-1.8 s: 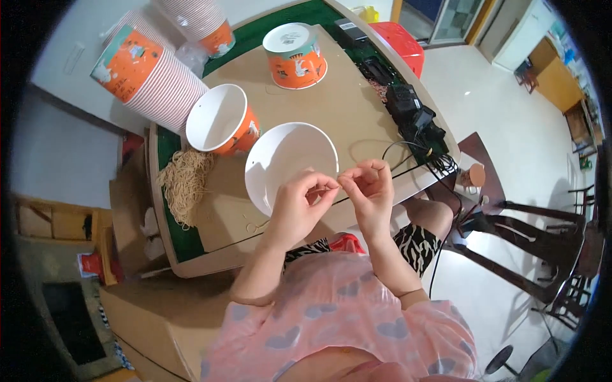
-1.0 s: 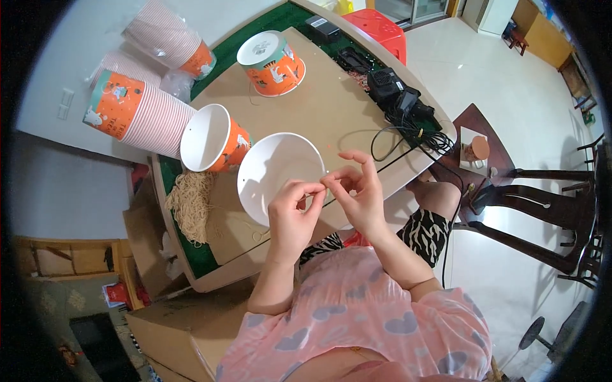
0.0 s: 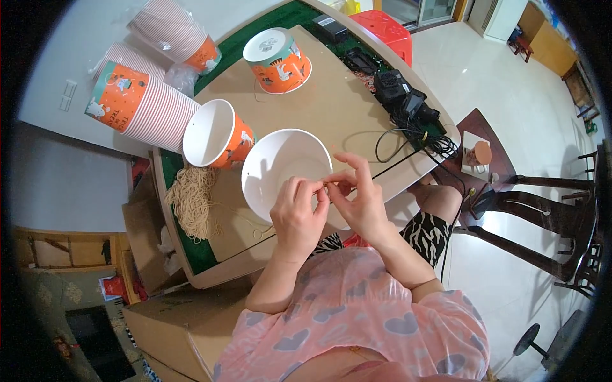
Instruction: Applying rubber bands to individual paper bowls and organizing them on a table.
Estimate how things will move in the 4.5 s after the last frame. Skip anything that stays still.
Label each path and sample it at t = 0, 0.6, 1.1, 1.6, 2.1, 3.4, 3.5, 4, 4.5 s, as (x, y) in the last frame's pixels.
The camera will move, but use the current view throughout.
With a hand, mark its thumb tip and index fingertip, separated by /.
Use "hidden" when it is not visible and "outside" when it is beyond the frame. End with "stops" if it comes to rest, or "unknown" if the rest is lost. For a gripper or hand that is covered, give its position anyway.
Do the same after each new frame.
thin beige string: (324, 184) (326, 192) (327, 188) (326, 185) (324, 182) (314, 187) (317, 187) (309, 192) (308, 192)
left hand: (319, 190)/(317, 185) (320, 191)/(321, 190) (322, 189)/(323, 188) (325, 193)/(325, 185) (320, 186)/(321, 185) (312, 192)/(311, 183) (315, 192)/(314, 183) (308, 196)/(305, 184) (306, 195)/(304, 187)
right hand: (332, 185)/(339, 155) (334, 195)/(337, 191) (331, 193)/(336, 189) (332, 184)/(331, 182) (330, 192)/(329, 178) (323, 192)/(323, 184) (324, 190)/(324, 184) (319, 197)/(320, 188) (319, 196)/(320, 189)

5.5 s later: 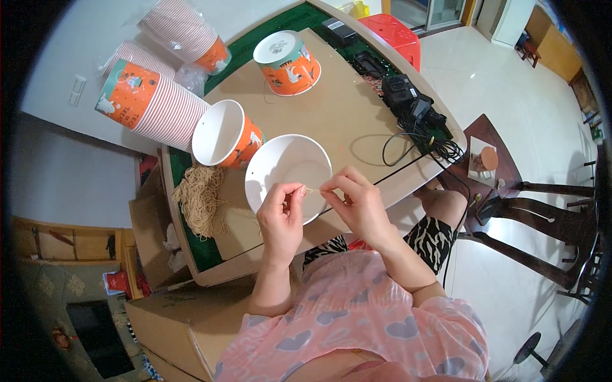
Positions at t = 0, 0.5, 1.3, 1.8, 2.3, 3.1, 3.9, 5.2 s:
orange paper bowl: (288, 174) (288, 174) (310, 171) (304, 163) (305, 145) stops
thin beige string: (313, 190) (317, 191) (296, 169) (273, 171) (290, 175) (289, 177) (301, 177) (304, 169)
left hand: (300, 189)/(301, 187) (309, 196)/(305, 191) (252, 198)/(255, 185) (267, 222)/(280, 217) (293, 212)/(300, 201) (292, 215)/(288, 207) (316, 206)/(308, 214) (315, 205)/(316, 202)
right hand: (325, 195)/(327, 189) (327, 195)/(329, 189) (339, 125)/(340, 122) (312, 210)/(308, 201) (325, 211)/(321, 198) (344, 204)/(346, 190) (323, 222)/(327, 212) (328, 208)/(330, 206)

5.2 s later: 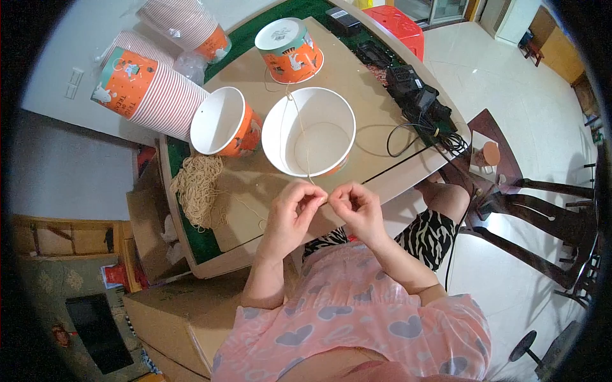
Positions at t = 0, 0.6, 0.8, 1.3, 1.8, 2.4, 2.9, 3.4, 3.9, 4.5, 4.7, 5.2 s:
orange paper bowl: (309, 132) (309, 130) (308, 130) (305, 131) (308, 136) (305, 133) (308, 130) (301, 132) (299, 138) (293, 140) stops
thin beige string: (307, 158) (314, 186) (314, 187) (314, 185) (307, 166) (328, 168) (331, 167) (333, 161) (322, 159) stops
left hand: (319, 195)/(320, 192) (322, 166)/(328, 159) (323, 168)/(329, 161) (322, 166)/(321, 162) (293, 134)/(278, 108) (326, 171)/(318, 169) (312, 171)/(318, 162) (330, 166)/(329, 161) (318, 148)/(325, 156) (319, 162)/(320, 157) (316, 166)/(313, 159) (316, 162)/(317, 154)
right hand: (331, 198)/(333, 197) (335, 172)/(334, 177) (334, 173)/(334, 177) (335, 173)/(336, 172) (333, 157)/(334, 154) (337, 159)/(335, 154) (342, 155)/(342, 154) (336, 151)/(335, 150) (331, 163)/(330, 152) stops

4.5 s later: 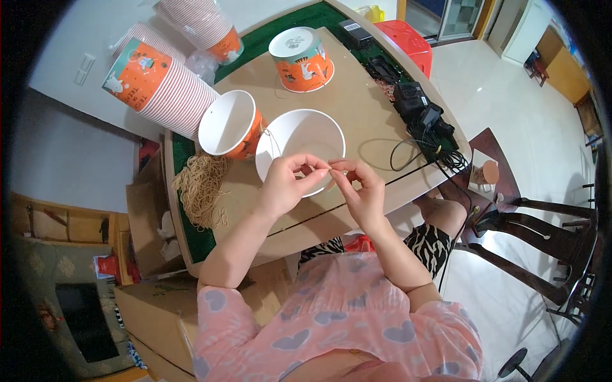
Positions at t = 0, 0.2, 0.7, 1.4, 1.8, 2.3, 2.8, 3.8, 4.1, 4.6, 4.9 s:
thin beige string: (329, 169) (328, 168) (329, 167) (322, 166) (322, 169) (320, 171) (319, 174) (314, 170) (318, 170) (326, 179) (320, 174)
left hand: (324, 171)/(325, 167) (320, 174)/(319, 168) (322, 171)/(322, 164) (315, 169)/(318, 164) (313, 170)/(312, 159) (316, 177)/(316, 171) (315, 176)/(314, 172) (308, 169)/(310, 168) (309, 168)/(309, 167) (317, 179)/(316, 177) (301, 170)/(300, 169)
right hand: (335, 172)/(334, 165) (334, 172)/(335, 169) (333, 170)/(336, 165) (329, 172)/(333, 165) (328, 174)/(331, 168) (328, 176)/(329, 170) (326, 177)/(329, 172) (323, 178)/(323, 171) (324, 178)/(324, 172) (331, 186)/(335, 182) (339, 188)/(342, 186)

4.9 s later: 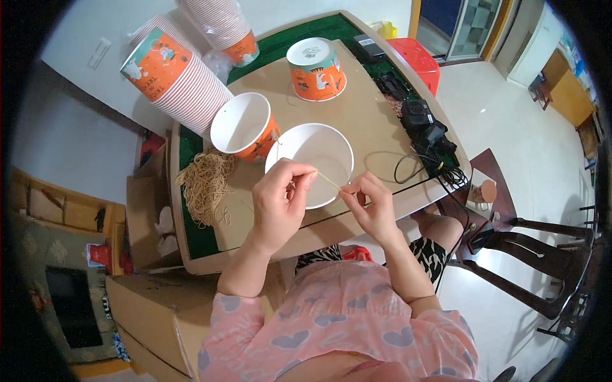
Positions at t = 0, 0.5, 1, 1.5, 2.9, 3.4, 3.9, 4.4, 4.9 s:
orange paper bowl: (310, 162) (313, 187) (329, 185) (325, 182) (309, 67) (314, 67) stops
orange paper bowl: (245, 126) (245, 126) (245, 126) (245, 126) (288, 129) stops
thin beige string: (328, 180) (347, 169) (331, 157) (319, 148) hidden hidden hidden hidden hidden
thin beige string: hidden hidden hidden hidden hidden (262, 225) (290, 203) (327, 195) (300, 214)
left hand: (311, 173)/(311, 173) (328, 178)/(335, 161) (299, 167)/(307, 174) (286, 145)/(289, 142) (290, 168)/(291, 158) (264, 231)/(262, 225) (289, 207)/(290, 207) (318, 197)/(318, 194) (292, 218)/(287, 215)
right hand: (344, 195)/(347, 193) (349, 156)/(351, 149) (348, 163)/(348, 160) (347, 149)/(336, 129) (336, 67)/(314, 47) (344, 192)/(341, 186) (323, 215)/(320, 209) (339, 185)/(333, 186) (336, 202)/(334, 198)

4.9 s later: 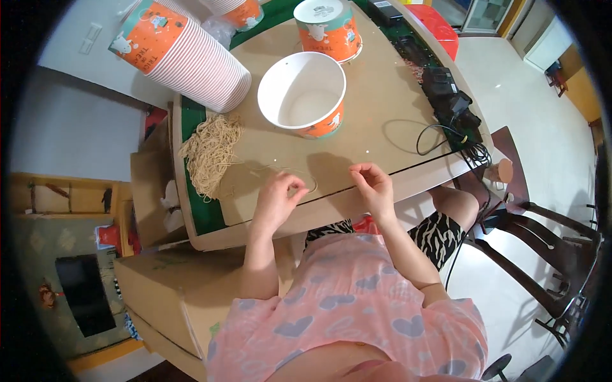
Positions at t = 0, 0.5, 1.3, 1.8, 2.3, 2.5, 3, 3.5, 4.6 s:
orange paper bowl: (303, 95) (303, 95) (315, 100) stops
thin beige string: (314, 185) (309, 187) (310, 215) (304, 212) (345, 165) (340, 174) (340, 174) (314, 205) (312, 205)
left hand: (304, 190)/(299, 187) (303, 188)/(300, 185) (335, 139)/(337, 128) (337, 137)/(338, 126) (325, 153)/(328, 173) (331, 160)/(332, 182) (335, 170)/(334, 179) (331, 128)/(335, 121) (336, 120)/(336, 117)
right hand: (352, 173)/(350, 168) (314, 193)/(314, 184) (349, 129)/(348, 130) (352, 129)/(353, 131) (351, 171)/(354, 171) (347, 178)/(349, 176) (345, 178)/(345, 175) (353, 140)/(357, 140) (359, 125)/(365, 116)

